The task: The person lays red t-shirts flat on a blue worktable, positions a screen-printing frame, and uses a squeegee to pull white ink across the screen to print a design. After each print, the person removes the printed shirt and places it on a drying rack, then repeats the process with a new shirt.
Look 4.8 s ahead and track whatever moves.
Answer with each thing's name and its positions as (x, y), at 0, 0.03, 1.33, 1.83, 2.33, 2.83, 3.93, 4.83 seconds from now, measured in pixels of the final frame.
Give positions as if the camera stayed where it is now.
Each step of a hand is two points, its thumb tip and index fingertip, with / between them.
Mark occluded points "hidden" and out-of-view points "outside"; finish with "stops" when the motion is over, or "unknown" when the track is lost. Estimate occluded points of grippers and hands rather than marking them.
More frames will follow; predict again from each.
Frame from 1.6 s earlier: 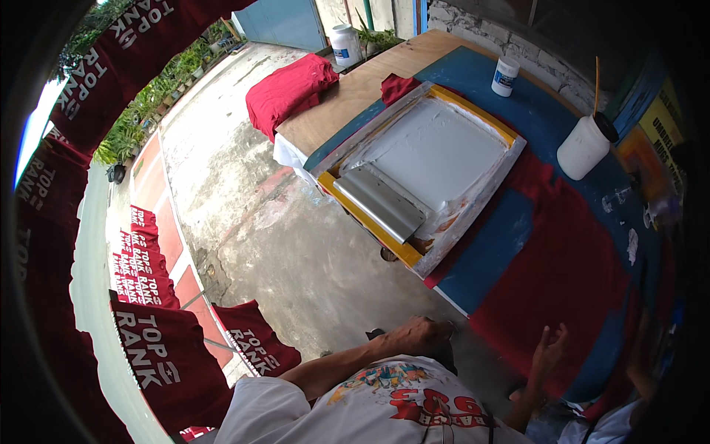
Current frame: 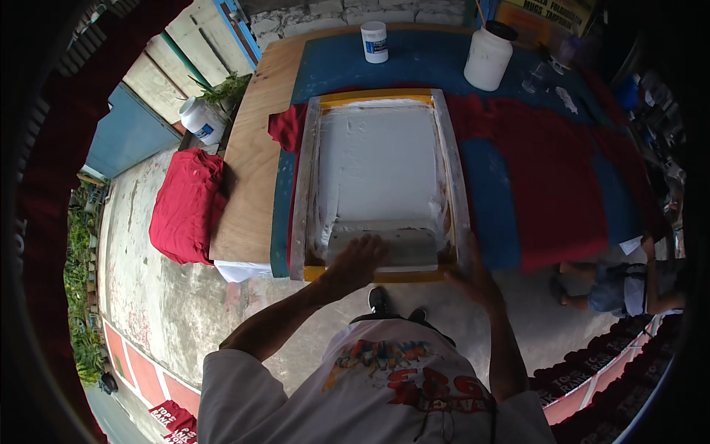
metal squeegee: (383, 246) (382, 247) (370, 160) (367, 108) (369, 153) (373, 220) (391, 161) (377, 213)
left hand: (370, 265)/(386, 243) (369, 262)/(387, 241) (359, 167)/(377, 151) (350, 112)/(367, 100) (349, 164)/(363, 146) (352, 236)/(370, 211) (373, 164)/(400, 155) (352, 220)/(377, 201)
right hand: (448, 274)/(473, 233) (447, 273)/(472, 233) (446, 284)/(472, 246) (446, 286)/(473, 249) (446, 282)/(473, 242) (445, 277)/(472, 238) (442, 284)/(472, 245) (432, 273)/(463, 234)

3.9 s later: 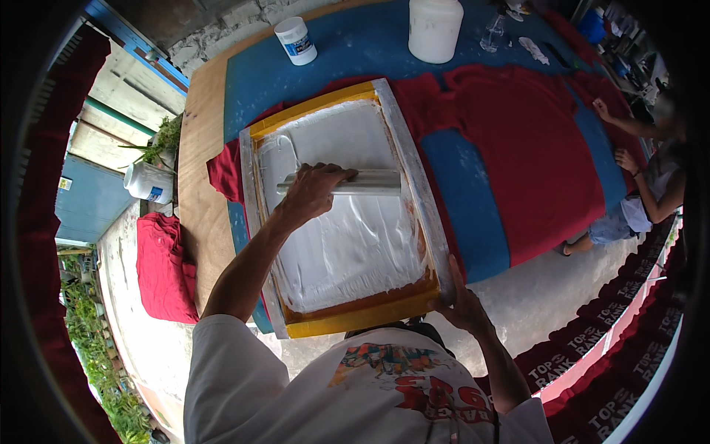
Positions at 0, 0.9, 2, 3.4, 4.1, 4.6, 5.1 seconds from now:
screen-printing frame: (338, 205) (347, 205) (338, 204) (335, 208) (333, 214) (332, 208) (335, 190)
metal squeegee: (344, 183) (316, 239) (351, 246) (340, 200) (361, 266) (363, 269) (511, 240)
left hand: (325, 193)/(353, 174) (314, 278)/(336, 249) (341, 261)/(355, 238) (322, 218)/(339, 196) (353, 299)/(363, 279) (358, 313)/(364, 282) (274, 293)/(261, 287)
right hand: (429, 305)/(456, 256) (417, 295)/(443, 247) (431, 304)/(453, 254) (433, 303)/(455, 255) (431, 295)/(452, 246) (431, 296)/(451, 246) (424, 274)/(438, 246)

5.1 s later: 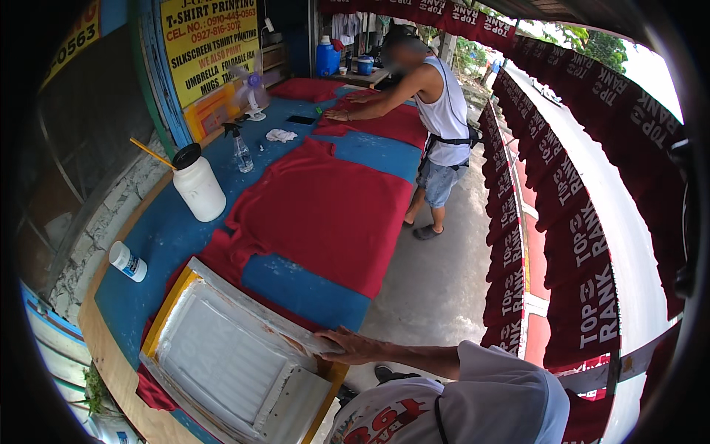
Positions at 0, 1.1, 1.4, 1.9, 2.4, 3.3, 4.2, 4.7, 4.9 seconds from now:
screen-printing frame: (227, 357) (286, 280) (347, 221) (332, 208) (327, 215) (325, 214) (326, 212) (324, 221) (322, 227)
metal squeegee: (293, 406) (293, 406) (293, 406) (293, 406) (293, 406) (382, 244) (390, 238) (352, 237) (296, 211)
left hand: outside (289, 427)/(295, 426) (343, 322)/(355, 336) (344, 287)/(353, 308) (337, 290)/(348, 312) (398, 241)/(377, 224) (397, 228)/(388, 212) (359, 232)/(354, 212) (303, 208)/(301, 193)
right hand: (323, 359)/(316, 335) (391, 238)/(387, 250) (429, 192)/(425, 205) (405, 181)/(398, 187) (398, 192)/(396, 198) (409, 205)/(390, 186) (412, 211)/(391, 188) (417, 211)/(406, 204) (419, 211)/(414, 210)

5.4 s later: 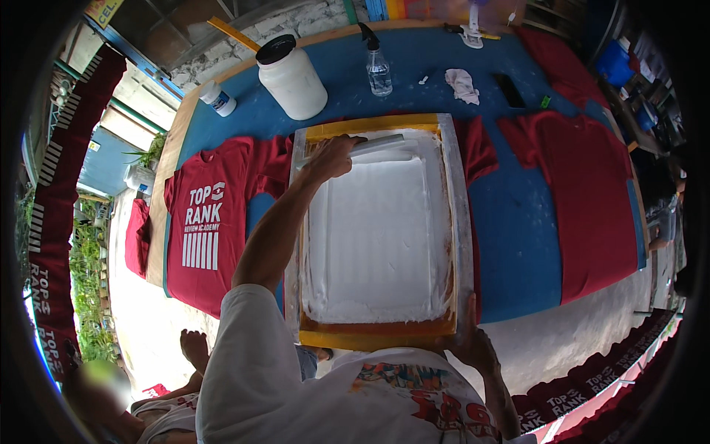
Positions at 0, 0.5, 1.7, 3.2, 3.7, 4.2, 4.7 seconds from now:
screen-printing frame: (378, 228) (376, 229) (379, 226) (377, 220) (373, 224) (526, 238) (608, 249)
metal squeegee: (361, 148) (369, 276) (372, 245) (557, 279) stops
left hand: (344, 157)/(366, 138) (361, 282)/(380, 262) (360, 256)/(386, 238) (283, 278)/(262, 276) (263, 269)/(256, 266) (356, 324)/(351, 311) (544, 300)/(521, 306)
right hand: (437, 341)/(475, 297) (440, 342)/(476, 295) (439, 338)/(475, 293) (438, 300)/(451, 276) (473, 286)/(469, 275) (590, 307)/(579, 299) (635, 301)/(627, 297)

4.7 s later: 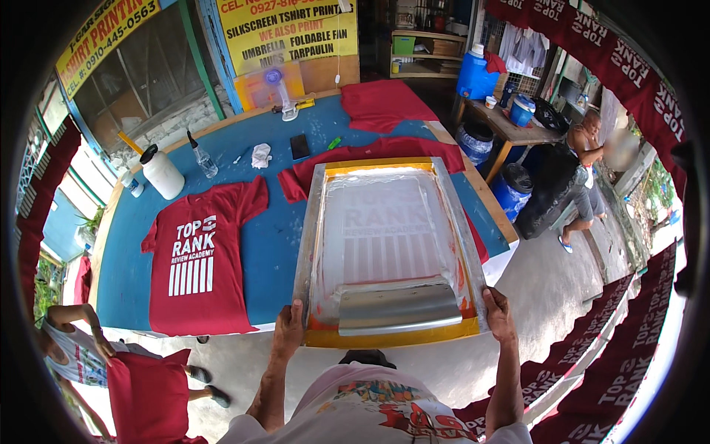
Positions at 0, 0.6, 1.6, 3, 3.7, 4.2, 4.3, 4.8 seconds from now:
screen-printing frame: (385, 244) (390, 218) (387, 222) (395, 215) stops
metal squeegee: (398, 309) (398, 309) (398, 309) (419, 310) (377, 188) (370, 178) (370, 180) (391, 253)
left hand: (297, 301)/(297, 314) (329, 286)/(322, 296) (341, 288)/(325, 297) (424, 292)/(435, 270) (373, 183)/(388, 169) (360, 175)/(379, 161) (360, 181)/(378, 165) (388, 263)/(403, 241)
right hand: (485, 290)/(475, 290) (479, 248)/(474, 253) (472, 260)/(472, 250) (471, 287)/(475, 240) (472, 283)/(476, 247) (472, 287)/(477, 243) stops

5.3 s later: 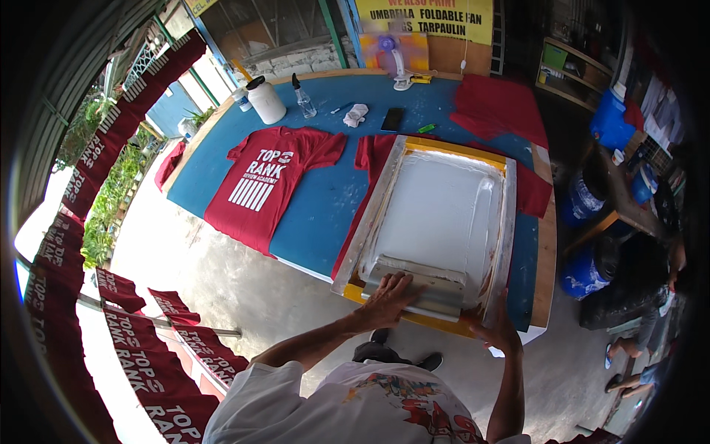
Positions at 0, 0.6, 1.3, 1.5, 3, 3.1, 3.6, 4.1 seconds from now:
clear spray bottle: (304, 101) (304, 101) (304, 101) (308, 104) (400, 168) (408, 170) (430, 211) (380, 221)
left hand: (404, 311)/(427, 286) (388, 302)/(399, 276) (309, 104)/(292, 101) (314, 96)/(301, 93) (436, 177)/(431, 166) (447, 178)/(442, 165) (458, 237)/(453, 224) (409, 247)/(414, 232)
right hand: (472, 329)/(507, 291) (442, 401)/(452, 414) (394, 343)/(408, 354) (379, 358)/(390, 371) (340, 389)/(338, 391) (341, 390)/(340, 392) (346, 389)/(346, 392) (359, 385)/(358, 388)

